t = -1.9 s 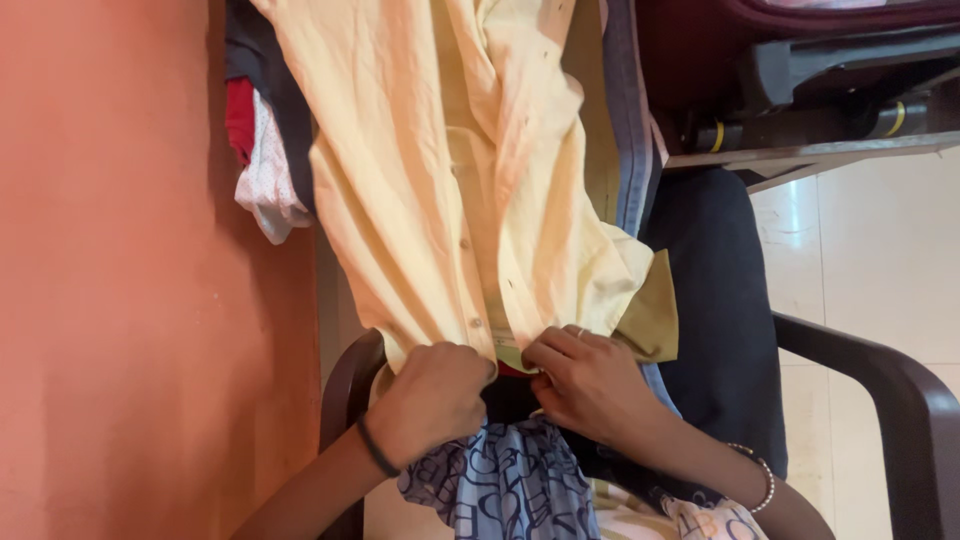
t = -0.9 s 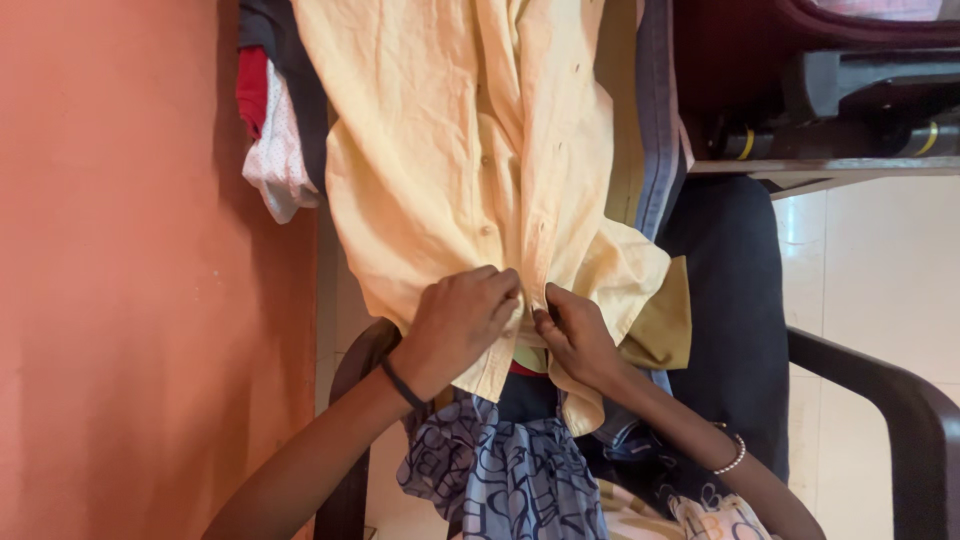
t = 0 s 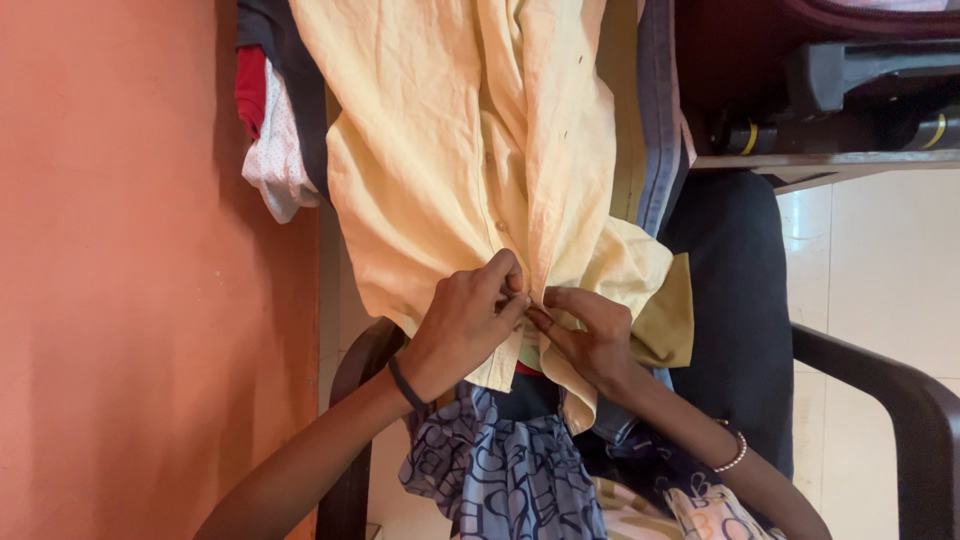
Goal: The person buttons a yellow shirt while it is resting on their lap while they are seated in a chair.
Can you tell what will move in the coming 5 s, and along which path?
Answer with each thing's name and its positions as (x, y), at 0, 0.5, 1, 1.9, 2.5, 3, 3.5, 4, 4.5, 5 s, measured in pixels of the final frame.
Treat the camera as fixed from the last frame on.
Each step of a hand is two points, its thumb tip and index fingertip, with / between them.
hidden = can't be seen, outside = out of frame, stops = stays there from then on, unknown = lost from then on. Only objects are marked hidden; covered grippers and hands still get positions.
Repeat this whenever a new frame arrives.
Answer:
yellow button-up shirt: (487, 171) (496, 170) (497, 172) (497, 185) (499, 155) (512, 146) (522, 166) (506, 169) (503, 170) (513, 161)
left hand: (524, 297)/(511, 284) (538, 298)/(526, 285) (540, 312)/(556, 290) (548, 330)/(554, 323) (449, 254)/(397, 206) (415, 270)/(421, 197) (485, 279)/(478, 261) (517, 238)/(501, 230) (517, 240)/(509, 233) (550, 247)/(557, 222)
right hand: (534, 316)/(542, 294) (552, 311)/(571, 312) (563, 304)/(574, 308) (579, 311)/(582, 304) (614, 260)/(628, 244) (676, 278)/(706, 231) (594, 290)/(606, 278) (555, 244)/(573, 255) (559, 239)/(550, 228) (562, 239)/(551, 223)

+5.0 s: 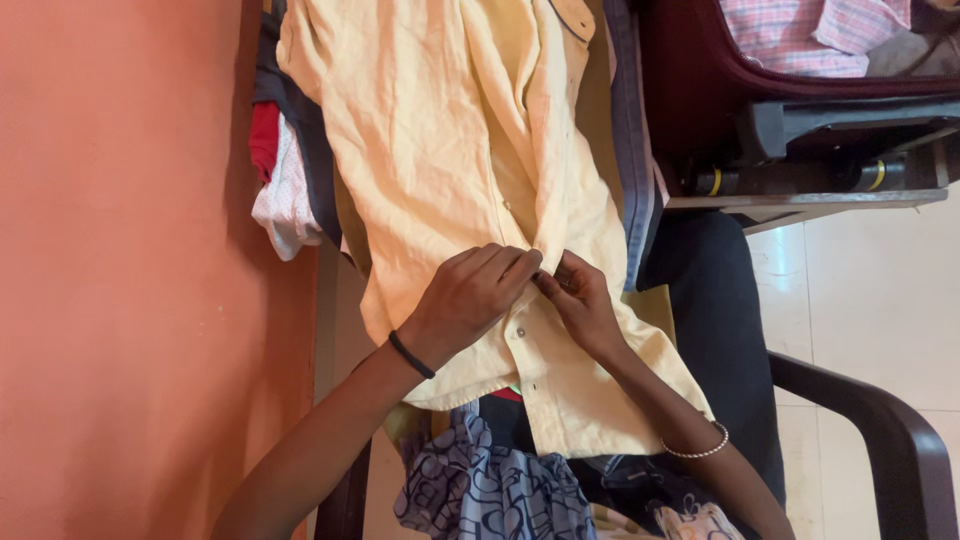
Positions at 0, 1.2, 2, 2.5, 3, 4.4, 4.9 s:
right hand: (539, 276)/(529, 262) (564, 274)/(556, 272) (547, 284)/(547, 272) (553, 279)/(553, 263) (550, 292)/(546, 274) (540, 286)/(547, 270) (542, 288)/(546, 276)

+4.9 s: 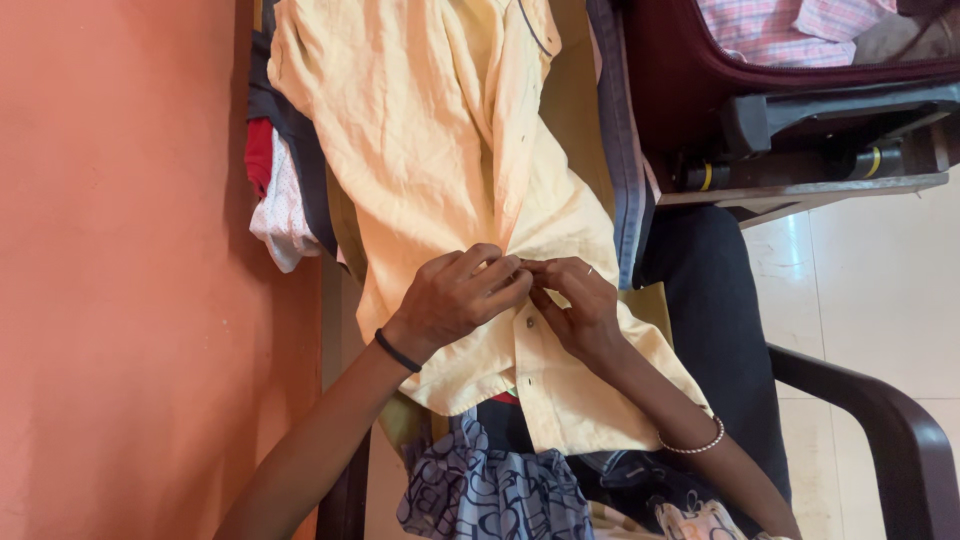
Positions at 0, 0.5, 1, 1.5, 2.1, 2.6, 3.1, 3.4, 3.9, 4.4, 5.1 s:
yellow button-up shirt: (478, 206) (483, 206) (484, 206) (476, 212) (473, 214) (480, 204) (485, 214) (505, 261) (495, 260) (497, 254) (493, 249)
left hand: (503, 281)/(522, 273) (510, 283)/(514, 277) (514, 292)/(516, 280) (523, 296)/(526, 287) (530, 305)/(540, 284) (428, 252)/(411, 217) (381, 323)/(384, 263) (437, 418)/(419, 411) (536, 310)/(541, 312) (534, 289)/(537, 291) (552, 274)/(557, 262)
right hand: (532, 289)/(535, 276) (531, 286)/(530, 262) (532, 293)/(539, 277) (529, 288)/(550, 289) (540, 299)/(570, 318) (578, 250)/(588, 233) (654, 253)/(656, 207) (677, 306)/(669, 273) (569, 261)/(575, 256) (576, 262)/(579, 271) (578, 263)/(564, 266)

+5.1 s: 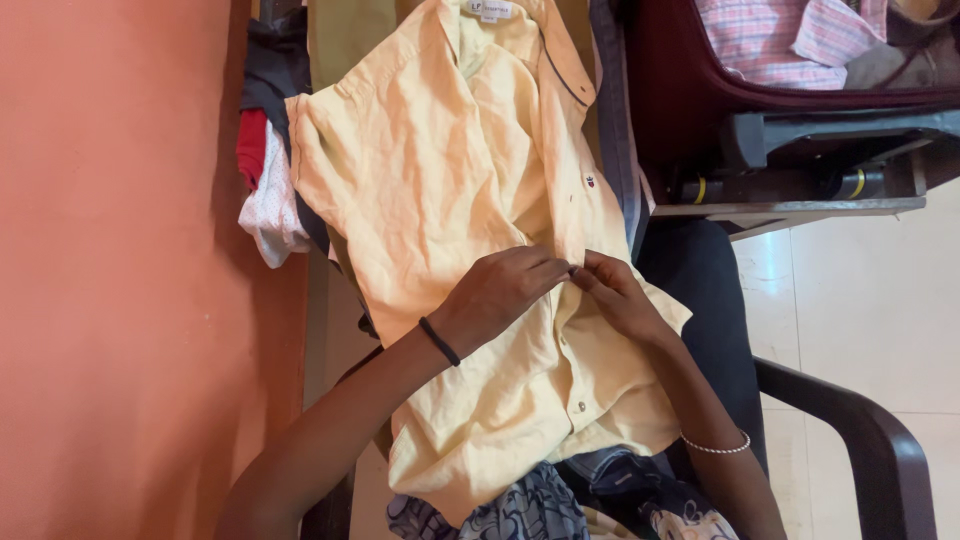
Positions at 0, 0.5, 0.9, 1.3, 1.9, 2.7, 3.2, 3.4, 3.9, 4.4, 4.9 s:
left hand: (553, 284)/(558, 273) (557, 274)/(556, 268) (543, 282)/(559, 269) (555, 291)/(567, 278) (560, 286)/(561, 269) (550, 275)/(563, 259) (557, 284)/(561, 276) (558, 277)/(560, 268) (552, 291)/(556, 285) (492, 228)/(480, 200) (401, 207)/(401, 190)
right hand: (574, 273)/(560, 274) (573, 275)/(561, 273) (569, 281)/(572, 268) (573, 287)/(571, 271) (573, 286)/(581, 273) (572, 284)/(582, 274) (574, 287)/(587, 282) (571, 284)/(583, 283) (566, 283)/(587, 263) (585, 267)/(591, 253) (592, 272)/(602, 262)

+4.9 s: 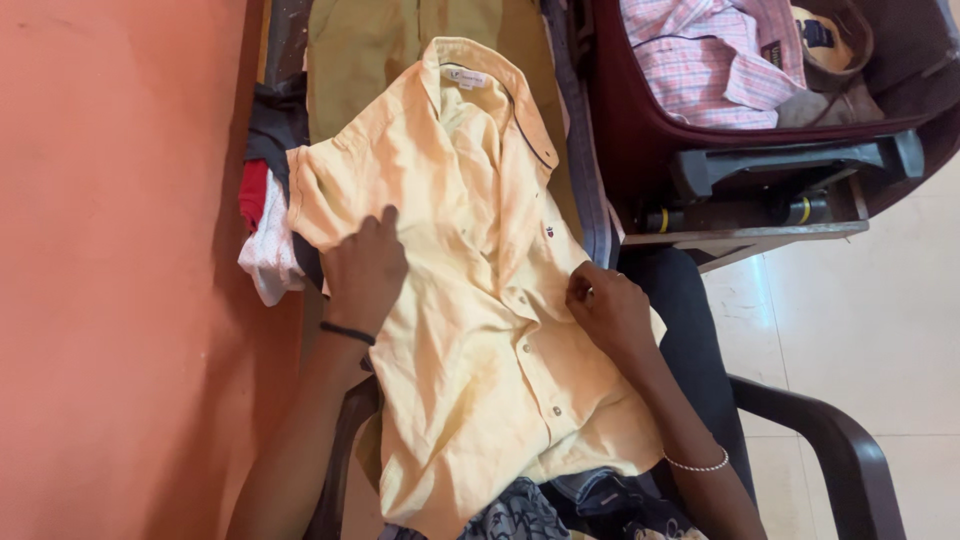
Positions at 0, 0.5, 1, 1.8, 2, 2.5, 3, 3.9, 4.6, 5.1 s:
yellow button-up shirt: (480, 293) (481, 296) (477, 314) (472, 309) stops
left hand: (390, 243)/(390, 227) (420, 244)/(424, 227) (463, 337)/(461, 323) (496, 309)/(509, 302) (492, 305)/(503, 299) (504, 301)/(505, 292) (506, 298)/(499, 294) (508, 302)/(508, 288) (511, 311)/(504, 296) (504, 299)/(505, 291)
right hand: (570, 294)/(578, 284) (516, 339)/(528, 315) (518, 427)/(518, 414) (517, 319)/(512, 300) (521, 307)/(511, 304) (524, 310)/(518, 304) (527, 303)/(524, 302) (527, 312)/(523, 300) (532, 317)/(533, 304) (533, 311)/(533, 295)

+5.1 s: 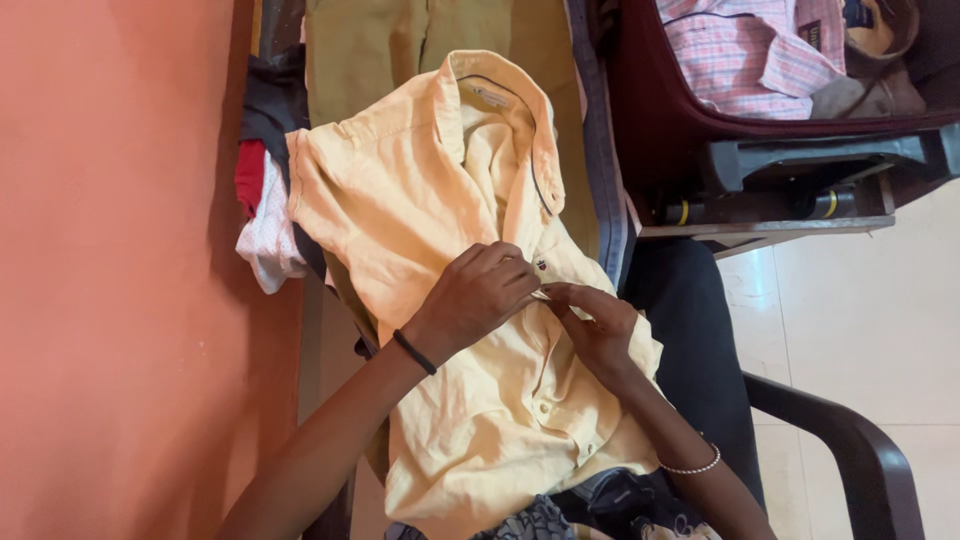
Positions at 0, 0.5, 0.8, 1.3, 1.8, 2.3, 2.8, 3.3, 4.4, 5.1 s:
yellow button-up shirt: (486, 297) (489, 295) (490, 293) (491, 293) (489, 295) (493, 332) stops
left hand: (526, 293)/(527, 285) (544, 305)/(536, 295) (540, 307)/(534, 297) (467, 238)/(453, 180) (380, 282)/(374, 234) (473, 316)/(449, 318) (492, 301)/(478, 292) (489, 282)/(461, 281) (478, 300)/(482, 291) (509, 295)/(503, 286)
right hand: (553, 304)/(554, 288) (560, 298)/(561, 286) (555, 298)/(557, 287) (550, 306)/(552, 290) (521, 323)/(533, 287) (503, 408)/(521, 388) (509, 346)/(508, 331) (556, 287)/(554, 287) (540, 298)/(533, 288) (537, 307)/(537, 288)

